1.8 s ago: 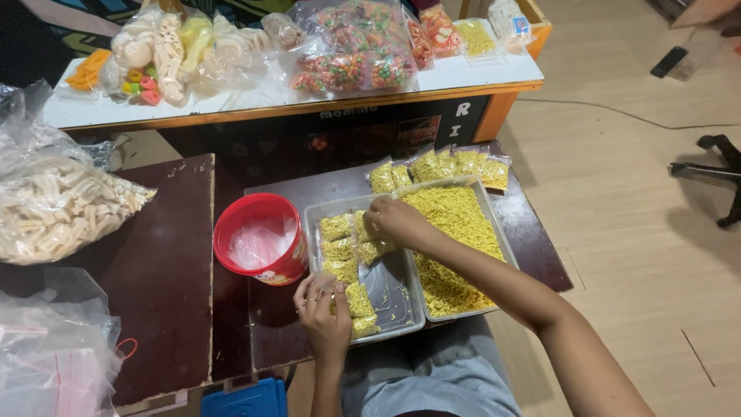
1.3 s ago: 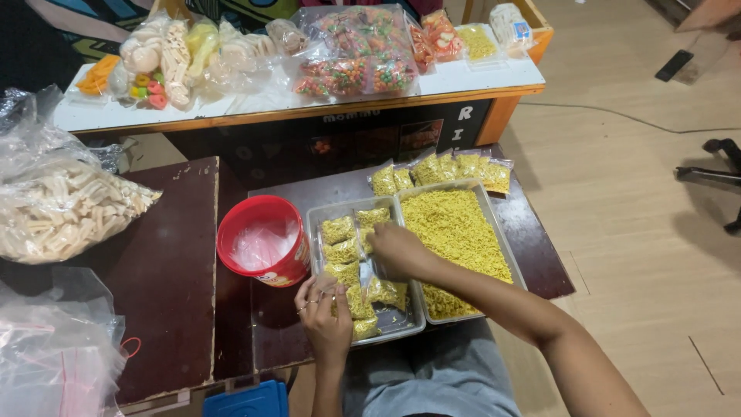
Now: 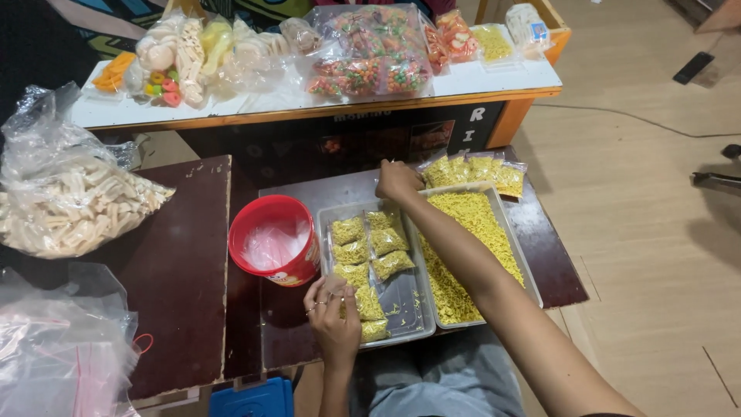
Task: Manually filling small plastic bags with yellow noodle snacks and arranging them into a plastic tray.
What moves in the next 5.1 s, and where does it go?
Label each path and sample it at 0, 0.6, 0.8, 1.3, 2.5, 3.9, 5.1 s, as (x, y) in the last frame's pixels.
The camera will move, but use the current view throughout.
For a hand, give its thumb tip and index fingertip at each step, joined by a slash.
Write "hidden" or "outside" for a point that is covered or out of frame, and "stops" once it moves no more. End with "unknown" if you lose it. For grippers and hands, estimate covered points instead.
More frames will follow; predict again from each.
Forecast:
bunch of filled noodle bags: (401, 181) (384, 162) (379, 244) (405, 308) (405, 316) stops
bunch of filled noodle bags: (438, 173) (438, 173) (438, 173) (438, 173) (432, 172) (385, 239) (393, 265)
right hand: (384, 193)/(385, 169) (377, 181)/(377, 150) (381, 263)/(362, 235) (400, 311)/(371, 278) (411, 187)/(431, 161) (384, 244)/(363, 219) (446, 163)/(455, 150)

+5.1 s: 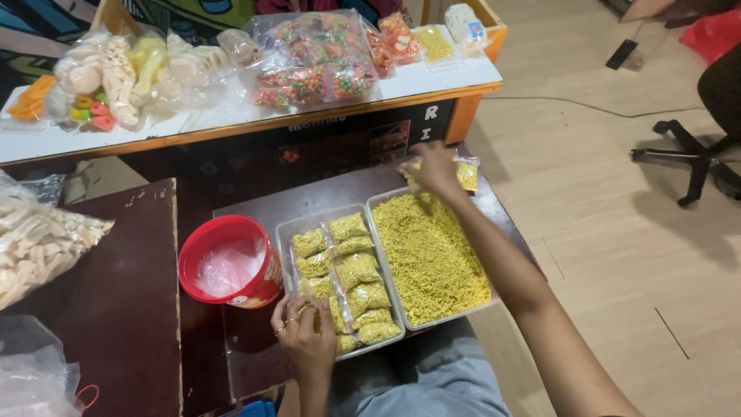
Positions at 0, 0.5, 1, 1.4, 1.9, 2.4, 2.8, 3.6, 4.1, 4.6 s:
bunch of filled noodle bags: (446, 174) (430, 171) (429, 169) (422, 159) (390, 149) (297, 290) (292, 270) (291, 283) (294, 291) (316, 278)
left hand: (325, 303)/(319, 306) (325, 303)/(319, 305) (325, 304)/(319, 309) (324, 305)/(318, 308) (321, 304)/(316, 303) (285, 325)/(301, 322) (300, 318)/(305, 324) (307, 317)/(308, 313) (312, 321)/(309, 325) (350, 320)/(346, 318)
right hand: (400, 165)/(408, 152) (402, 180)/(432, 150) (405, 185)/(432, 154) (405, 166)/(432, 147) (382, 164)/(397, 134) (316, 303)/(274, 280) (323, 282)/(312, 270) (307, 266)/(291, 241) (293, 259)/(285, 235) (430, 216)/(435, 195)

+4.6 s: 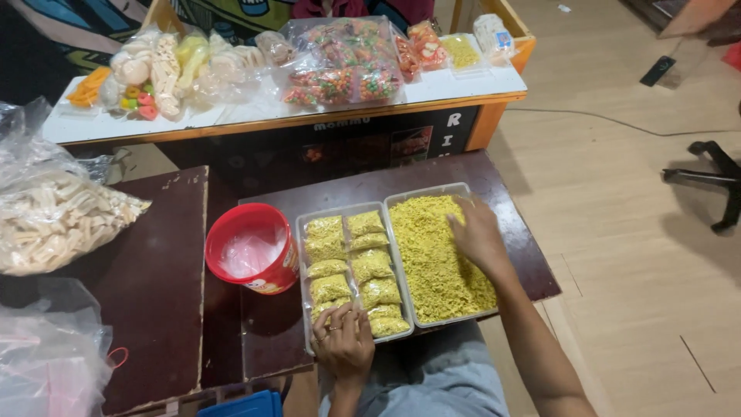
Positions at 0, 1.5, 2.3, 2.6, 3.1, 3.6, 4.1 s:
plastic tray for filled snack bags: (353, 276) (357, 236) (363, 221) (365, 218) (387, 199) stops
plastic tray of loose yellow noodles: (447, 255) (450, 255) (437, 281) (438, 282) (431, 282) (405, 286) (407, 287)
left hand: (362, 311)/(358, 309) (432, 318)/(422, 312) (378, 299)/(375, 291) (379, 295)/(374, 293) (366, 265)/(359, 265) (347, 247)/(341, 257) (341, 250)/(337, 256)
right hand: (447, 216)/(453, 197) (439, 212)/(410, 202) (433, 213)/(423, 208) (437, 215)/(424, 209) (447, 218)/(444, 216) (436, 228)/(435, 227) (437, 228)/(433, 221)

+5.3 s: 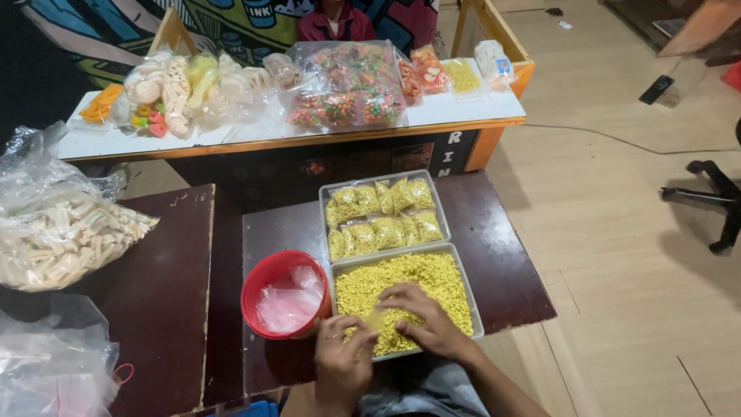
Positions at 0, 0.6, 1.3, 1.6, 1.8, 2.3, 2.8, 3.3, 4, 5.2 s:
small clear zip bag: hidden hidden hidden (343, 281) (398, 280) (396, 270) (411, 278) (415, 295) (405, 290) (401, 272)
small clear plastic scoop: (376, 316) (406, 277) (413, 274) (414, 266) (427, 262) (421, 274) hidden hidden hidden hidden
left hand: (375, 331)/(371, 334) (298, 304)/(288, 303) (292, 297)/(273, 274) (337, 295)/(320, 273) (384, 289)/(375, 266) (391, 287)/(385, 276) (405, 297)/(400, 285) (409, 306)/(402, 288) (419, 314)/(400, 265) (385, 281)/(380, 264)
right hand: (394, 325)/(377, 308) (402, 275)/(395, 278) (413, 266)/(407, 271) (417, 262)/(406, 263) (419, 270)/(419, 245) (406, 290)/(408, 267) (404, 300)/(408, 266) (402, 317)/(406, 294) (418, 298)/(410, 296) (418, 275)/(418, 275)

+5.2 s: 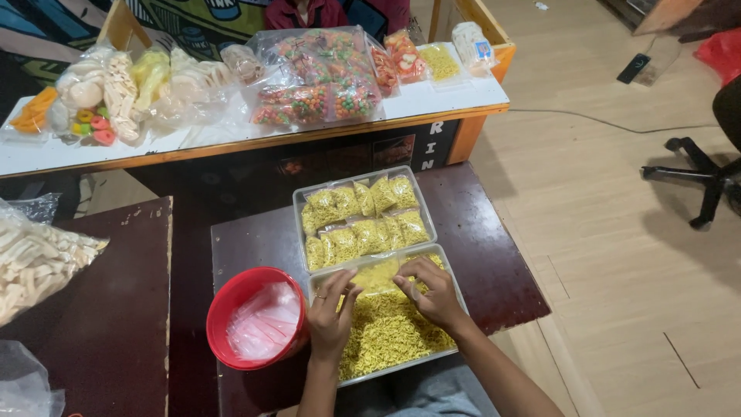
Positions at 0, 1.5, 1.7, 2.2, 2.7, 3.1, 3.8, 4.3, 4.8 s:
small clear zip bag: (376, 278) (359, 293) (362, 293) (361, 309) (361, 312) (366, 314) (380, 315) (388, 306) (359, 316)
small clear plastic scoop: hidden (406, 277) (401, 276) (415, 290) (406, 300) (415, 296) (411, 288) (409, 288) (413, 284)
left hand: (361, 290)/(353, 272) (375, 298)/(353, 274) (375, 296)/(360, 272) (373, 318)/(360, 289) (374, 320)/(357, 293) (376, 327)/(363, 299) (397, 320)/(379, 293) (395, 317)/(378, 289) (371, 325)/(354, 299)
right hand: (396, 281)/(396, 280) (383, 301)/(395, 260) (407, 274)/(405, 267) (418, 290)/(408, 289) (399, 301)/(403, 306) (409, 295)/(410, 303) (407, 287)/(408, 289) (410, 286)/(409, 286) (427, 279)/(417, 281)

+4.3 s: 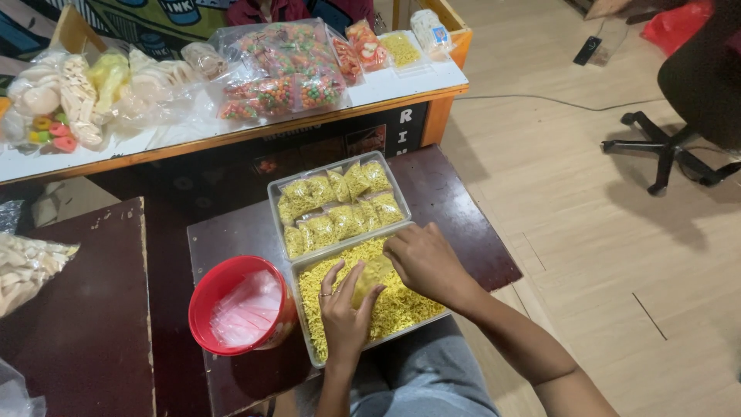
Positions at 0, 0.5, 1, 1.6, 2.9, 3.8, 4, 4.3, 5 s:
small clear zip bag: (370, 278) (343, 290) (353, 293) (354, 294) (370, 282) (348, 292) (348, 292) (349, 292) (370, 286)
small clear plastic scoop: (388, 257) (393, 257) (401, 255) (390, 273) (388, 264) (393, 260) (390, 265) (390, 267) (395, 257)
left hand: (378, 287)/(359, 263) (356, 298)/(337, 274) (368, 302)/(351, 275) (367, 302)/(350, 276) (377, 291)/(366, 268) (359, 299)/(344, 275) (360, 301)/(344, 275) (359, 300)/(344, 274) (386, 290)/(364, 265)
right hand: (389, 255)/(388, 256) (406, 251)/(397, 253) (401, 255)/(395, 257) (384, 271)/(383, 276) (389, 263)/(385, 259) (390, 260)/(390, 268) (389, 263)/(390, 274) (388, 266)/(389, 277) (392, 258)/(391, 257)

